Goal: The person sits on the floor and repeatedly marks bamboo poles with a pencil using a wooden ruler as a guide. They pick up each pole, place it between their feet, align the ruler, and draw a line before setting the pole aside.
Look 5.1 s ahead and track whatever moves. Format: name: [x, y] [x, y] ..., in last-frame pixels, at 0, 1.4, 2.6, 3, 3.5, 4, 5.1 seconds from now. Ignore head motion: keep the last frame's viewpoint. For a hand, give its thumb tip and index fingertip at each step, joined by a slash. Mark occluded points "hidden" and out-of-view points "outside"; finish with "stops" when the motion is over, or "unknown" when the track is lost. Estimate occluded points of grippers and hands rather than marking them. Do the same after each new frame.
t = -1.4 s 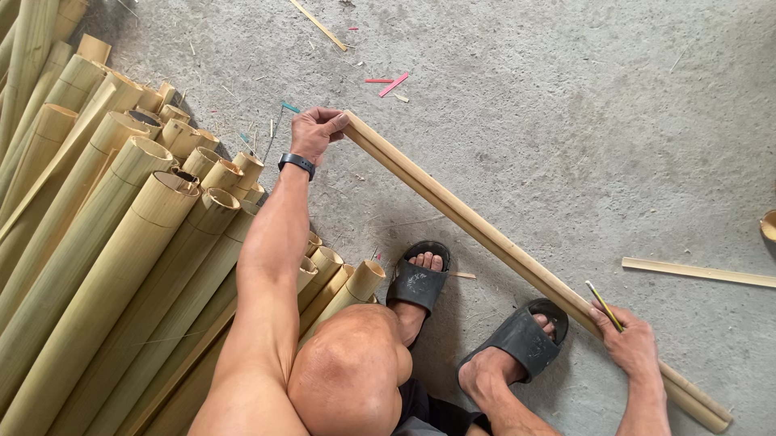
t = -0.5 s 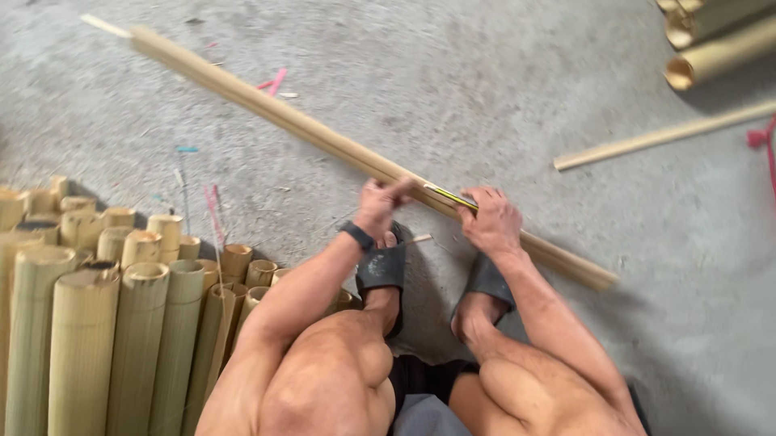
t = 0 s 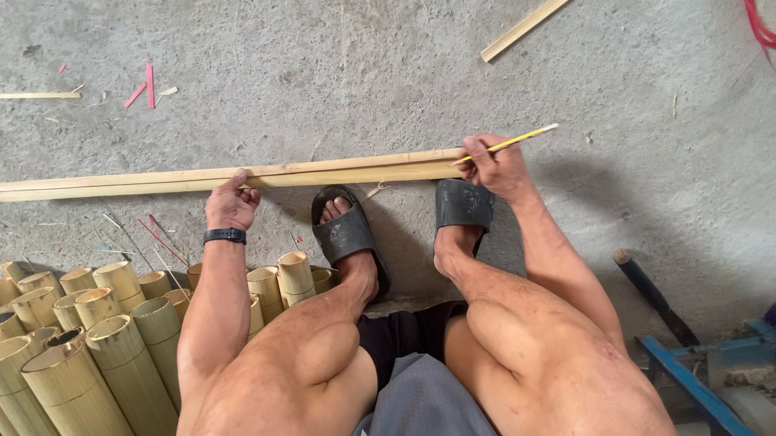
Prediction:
yellow and black pencil: [506, 144] [505, 163] [485, 158] [481, 157] [478, 157] [475, 158] [492, 161]
long wooden ruler strip: [230, 173] [235, 167] [227, 152] stops
slender bamboo pole: [230, 184] [234, 181] [242, 172] [242, 172] [240, 170] [235, 167] hidden
left hand: [242, 172]/[241, 173] [369, 192]/[360, 168] [380, 186]/[382, 157] [378, 185]/[380, 158] [379, 184]/[380, 158] [376, 180]/[382, 152] outside
right hand: [466, 145]/[462, 160] [457, 158]/[461, 161] [446, 158]/[454, 161] [442, 158]/[452, 160] [442, 169]/[453, 169] [442, 172]/[450, 172] [446, 158]/[447, 162]

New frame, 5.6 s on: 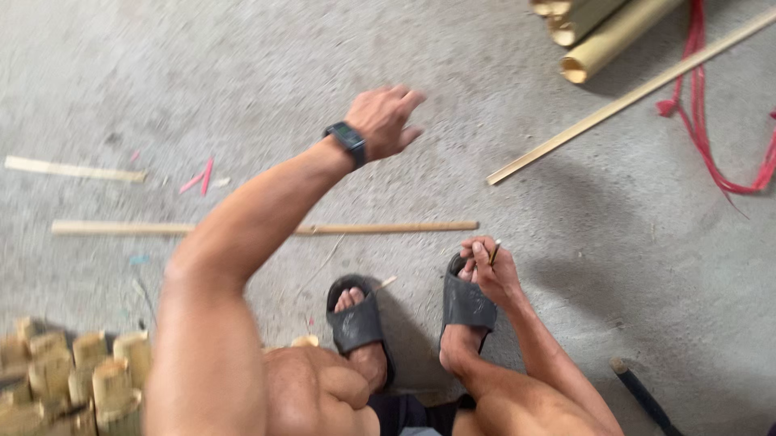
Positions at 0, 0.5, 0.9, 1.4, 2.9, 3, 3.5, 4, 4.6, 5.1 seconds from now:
yellow and black pencil: [493, 254] [504, 294] [530, 263] [498, 210] [485, 208] [496, 214] [495, 217] [497, 204] [489, 207] [494, 202]
long wooden ruler strip: [267, 229] [267, 229] [267, 229] [267, 229] [449, 208] [447, 220] [439, 210] [445, 200] stops
pale bamboo pole: hidden outside [514, 93] [453, 146] [426, 194] [421, 193] [436, 199] [441, 208] stops
left hand: [417, 131]/[417, 96] [541, 32]/outside [464, 171]/[466, 171] [334, 220]/[332, 187] [235, 188]/[192, 188] [219, 185]/[186, 189] [211, 188]/[191, 190] [208, 188]/[199, 193] [202, 185]/[195, 192] [439, 217]/[449, 179]
right hand: [475, 246]/[464, 247] [497, 282]/[486, 283] [518, 265]/[505, 268] [505, 211]/[497, 201] [490, 222]/[485, 205] [500, 227]/[495, 207] [498, 223]/[491, 208] [491, 214]/[491, 199] stops

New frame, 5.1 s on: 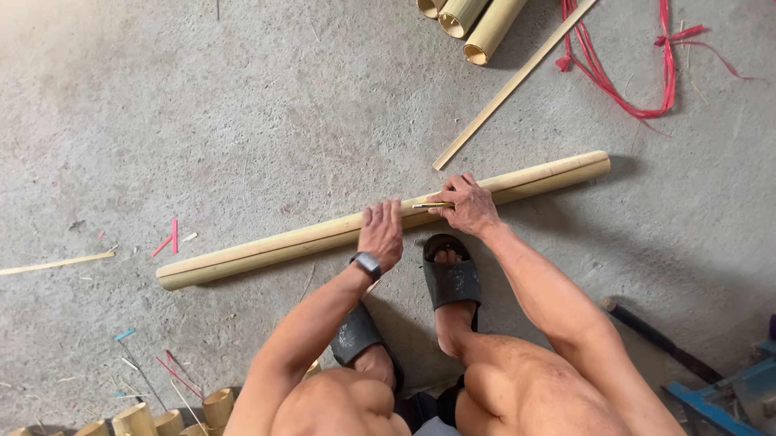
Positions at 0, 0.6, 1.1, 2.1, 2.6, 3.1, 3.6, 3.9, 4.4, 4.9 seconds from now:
yellow and black pencil: [433, 205] [447, 214] [471, 212] [437, 220] [447, 226] [439, 232] [437, 228] stops
long wooden ruler strip: [386, 214] [249, 258] [216, 293] [229, 289] [227, 280] [241, 231] stops
pale bamboo pole: [386, 224] [256, 266] [217, 304] [232, 300] [232, 291] [242, 285] stops
left hand: [392, 233]/[390, 196] [264, 272]/[266, 244] [228, 313]/[227, 281] [230, 313]/[226, 278] [272, 274]/[265, 271] [359, 278]/[356, 249] stops
right hand: [432, 214]/[429, 203] [439, 229]/[443, 215] [448, 204]/[434, 211] [408, 237]/[415, 236] [411, 240]/[412, 235] [407, 242]/[414, 242] stops

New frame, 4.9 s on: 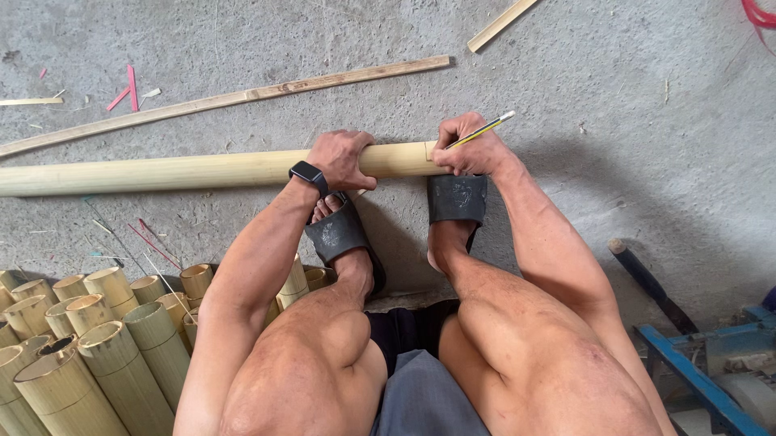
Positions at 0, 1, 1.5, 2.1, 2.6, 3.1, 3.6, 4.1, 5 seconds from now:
yellow and black pencil: [477, 132] [475, 136] [476, 134] [487, 139] [492, 139] [479, 149] [475, 173] [484, 190] [492, 149]
pale bamboo pole: [224, 170] [223, 175] [223, 173] [218, 165] [53, 227] outside hidden hidden hidden
left hand: [371, 180]/[366, 147] [371, 179]/[365, 149] [372, 178]/[367, 145] [369, 185]/[363, 139] [192, 166]/[181, 123] outside outside outside [305, 119]/[317, 124]
right hand: [435, 155]/[442, 157] [435, 155]/[441, 158] [435, 155]/[441, 156] [438, 138]/[444, 141] [442, 113]/[450, 117] [429, 139]/[437, 140] [426, 162]/[431, 165] [446, 165]/[443, 179] [484, 131]/[472, 125]

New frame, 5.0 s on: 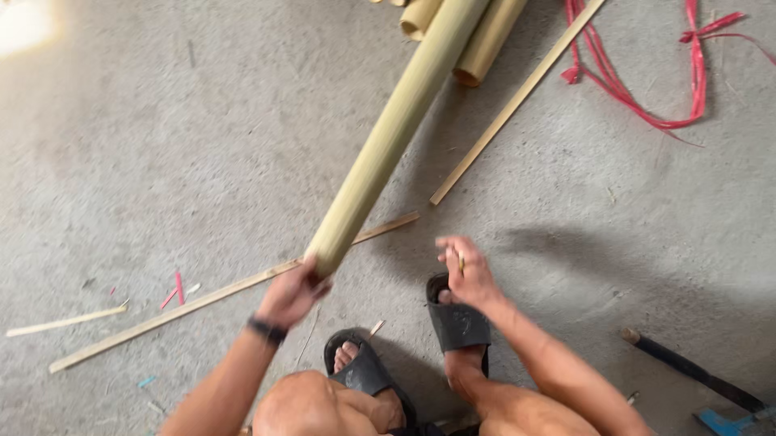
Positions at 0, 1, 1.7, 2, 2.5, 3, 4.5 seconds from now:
yellow and black pencil: [461, 260] [470, 201] [404, 233] [382, 244] [351, 259] hidden [453, 221]
long wooden ruler strip: [236, 287] [236, 287] [236, 287] [236, 287] [236, 287] [222, 260] [392, 240]
thick greenish bamboo pole: [396, 127] [444, 187] [374, 234] [357, 251] [331, 277] [383, 263] [379, 267]
left hand: [310, 260]/[320, 260] [210, 346]/[217, 335] [245, 307]/[234, 296] [359, 337]/[358, 321] [161, 316]/[170, 301] [228, 296]/[198, 298] [205, 300]/[182, 295]
right hand: [449, 247]/[441, 243] [424, 207]/[424, 202] [526, 158]/[528, 142] unknown

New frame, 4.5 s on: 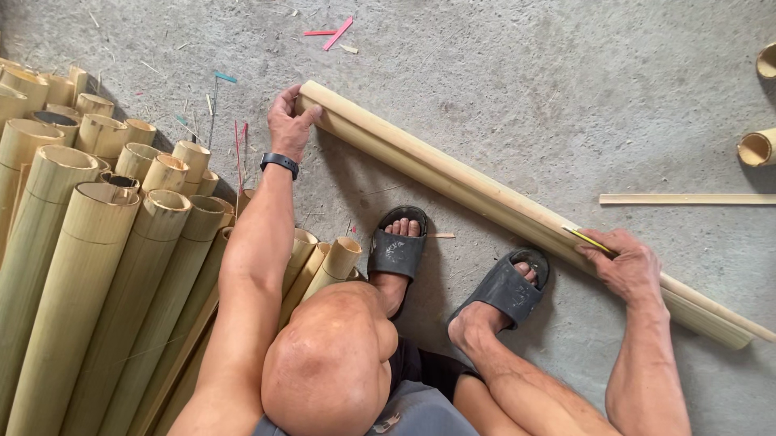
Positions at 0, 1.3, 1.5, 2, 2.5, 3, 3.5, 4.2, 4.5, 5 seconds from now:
yellow and black pencil: [589, 241] [562, 234] [557, 233] [646, 275] [589, 250] [583, 252] [581, 245] [584, 261] [578, 261] [571, 253]
long wooden ruler strip: [533, 211] [556, 213] [544, 215] [386, 156] [334, 146] [335, 148] [332, 148] [401, 120] [411, 121] [411, 121]
thick greenish bamboo pole: [524, 223] [531, 224] [522, 227] [392, 169] [346, 159] [349, 163] [347, 161] [385, 152] [383, 155] [373, 157]
left hand: [318, 108]/[300, 85] [343, 114]/[320, 86] [471, 227]/[494, 180] [369, 169]/[401, 143] [308, 156]/[341, 124] [315, 151]/[341, 123] [313, 152]/[341, 120] [454, 214]/[467, 175] [455, 232]/[480, 204] [455, 235]/[475, 205]
right hand: [579, 249]/[584, 231] [558, 233]/[566, 226] [554, 233]/[562, 227] [622, 244]/[596, 238] [543, 243]/[549, 245] [535, 247]/[544, 252] [537, 244]/[544, 249] [539, 241]/[545, 248] [536, 244]/[542, 247] [530, 242]/[539, 247]

